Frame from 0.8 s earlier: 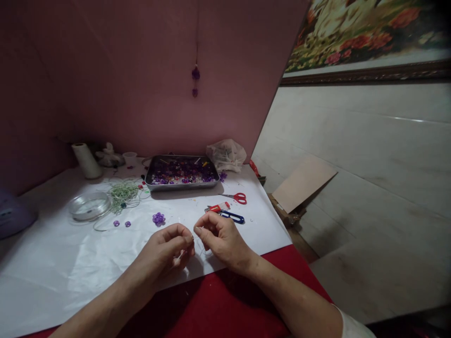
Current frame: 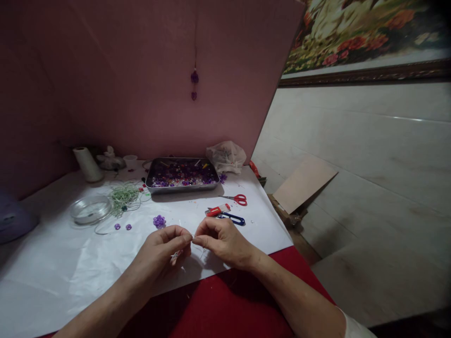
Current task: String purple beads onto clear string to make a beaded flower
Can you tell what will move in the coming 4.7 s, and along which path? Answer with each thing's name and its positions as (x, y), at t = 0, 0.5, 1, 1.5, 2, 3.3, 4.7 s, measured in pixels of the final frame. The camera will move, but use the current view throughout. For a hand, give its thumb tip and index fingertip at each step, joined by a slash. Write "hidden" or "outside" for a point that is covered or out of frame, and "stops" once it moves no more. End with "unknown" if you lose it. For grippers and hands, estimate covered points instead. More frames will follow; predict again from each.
clear string: (192, 241) (199, 237) (195, 237) (214, 253) (221, 248) (190, 236) (191, 235)
left hand: (195, 234)/(189, 243) (194, 235)/(187, 248) (199, 238)/(192, 252) (198, 260)/(199, 273) (195, 259)/(199, 272) (188, 230)/(186, 241) (176, 219)/(175, 233)
right hand: (194, 240)/(198, 242) (207, 218)/(205, 221) (199, 222)/(197, 228) (217, 203)/(219, 205) (226, 195)/(226, 197) (195, 235)/(192, 241) (197, 239)/(194, 246)

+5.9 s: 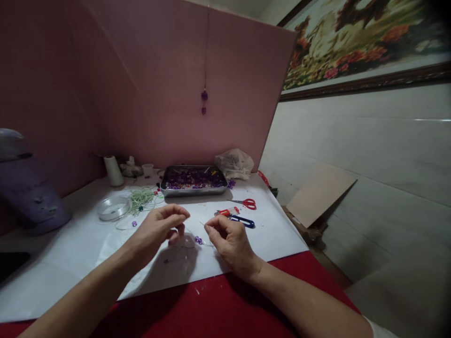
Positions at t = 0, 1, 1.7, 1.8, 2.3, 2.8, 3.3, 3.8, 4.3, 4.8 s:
large purple beaded flower ball: hidden (180, 225) (193, 222) (193, 221) (194, 221) (192, 221) (192, 220) (195, 219) (196, 220) (200, 223)
left hand: (188, 215)/(189, 218) (187, 217)/(189, 216) (191, 220)/(198, 210) (192, 220)/(198, 210) (194, 220)/(195, 214) (194, 219)/(197, 210) (193, 217)/(195, 208) (194, 218)/(196, 210) (196, 219)/(197, 208) (201, 224)/(198, 210)
right hand: (209, 228)/(207, 233) (209, 231)/(207, 236) (210, 234)/(209, 240) (210, 235)/(209, 241) (208, 234)/(208, 242) (209, 237)/(208, 242) (209, 238)/(208, 242) (210, 238)/(209, 244) (208, 235)/(207, 241) (209, 235)/(206, 238)

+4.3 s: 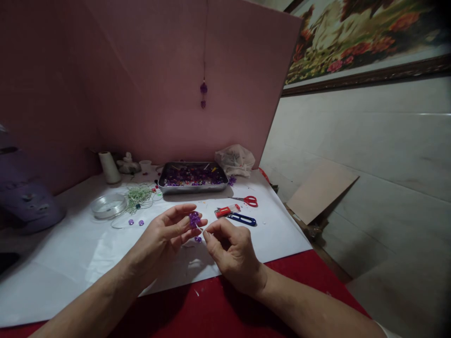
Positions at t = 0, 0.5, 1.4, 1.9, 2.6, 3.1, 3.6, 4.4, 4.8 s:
large purple beaded flower ball: (195, 219) (199, 222) (200, 226) (198, 229) (194, 229) (192, 223) (191, 217) (188, 217) (186, 226)
left hand: (194, 218)/(195, 207) (200, 223)/(197, 208) (203, 231)/(197, 209) (203, 231)/(203, 210) (198, 231)/(202, 208) (199, 226)/(192, 206) (195, 221)/(190, 206) (189, 220)/(190, 204) (200, 227)/(199, 218)
right hand: (208, 235)/(206, 241) (208, 234)/(205, 238) (206, 238)/(208, 229) (206, 241)/(205, 226) (203, 238)/(199, 232) (205, 231)/(203, 235) (206, 231)/(204, 237) (209, 234)/(209, 242) (210, 230)/(211, 237)

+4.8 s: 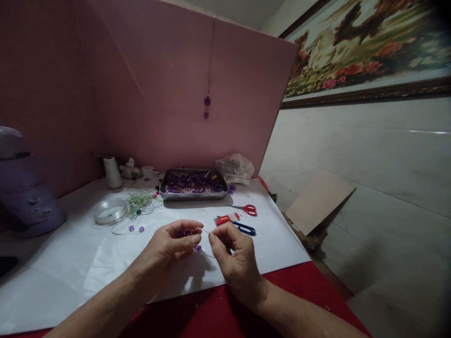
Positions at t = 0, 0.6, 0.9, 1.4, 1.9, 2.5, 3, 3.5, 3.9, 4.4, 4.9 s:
large purple beaded flower ball: (188, 234) (188, 231) (189, 230) (189, 228) (196, 227) (197, 228) (195, 223) (192, 224) (193, 225) (193, 222) (197, 224)
left hand: (202, 235)/(200, 226) (200, 225)/(196, 241) (203, 228)/(196, 241) (192, 225)/(198, 223) (194, 226)/(200, 216) (199, 231)/(199, 214) (196, 229)/(196, 213) (198, 229)/(191, 207) (200, 230)/(193, 209) (197, 226)/(191, 211) (199, 227)/(195, 220)

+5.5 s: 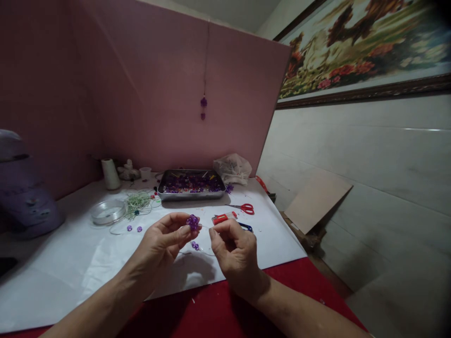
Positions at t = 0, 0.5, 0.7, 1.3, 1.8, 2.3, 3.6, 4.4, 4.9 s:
clear string: (208, 228) (208, 228) (208, 228) (206, 230) (201, 233) (201, 236) (204, 232) stops
left hand: (195, 225)/(191, 218) (193, 226)/(194, 215) (195, 226)/(195, 215) (197, 227)/(192, 215) (196, 229)/(186, 209) (198, 233)/(187, 210) (190, 224)/(192, 224) stops
right hand: (212, 234)/(214, 241) (213, 234)/(213, 240) (211, 234)/(213, 240) (210, 235)/(211, 241) (206, 238)/(207, 242) (204, 241)/(204, 245) (207, 235)/(209, 242) stops

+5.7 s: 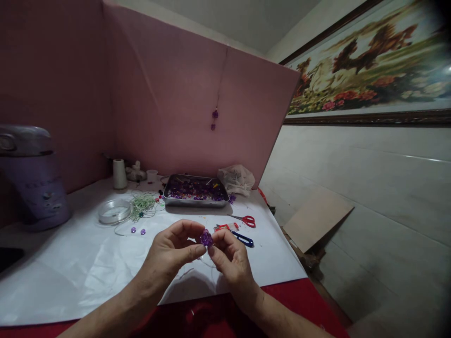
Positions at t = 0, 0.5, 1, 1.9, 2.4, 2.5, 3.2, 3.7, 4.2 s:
left hand: (209, 246)/(204, 232) (203, 235)/(202, 226) (203, 238)/(202, 228) (207, 242)/(202, 229) (207, 250)/(211, 237) (208, 248)/(210, 236) (205, 239)/(198, 226) stops

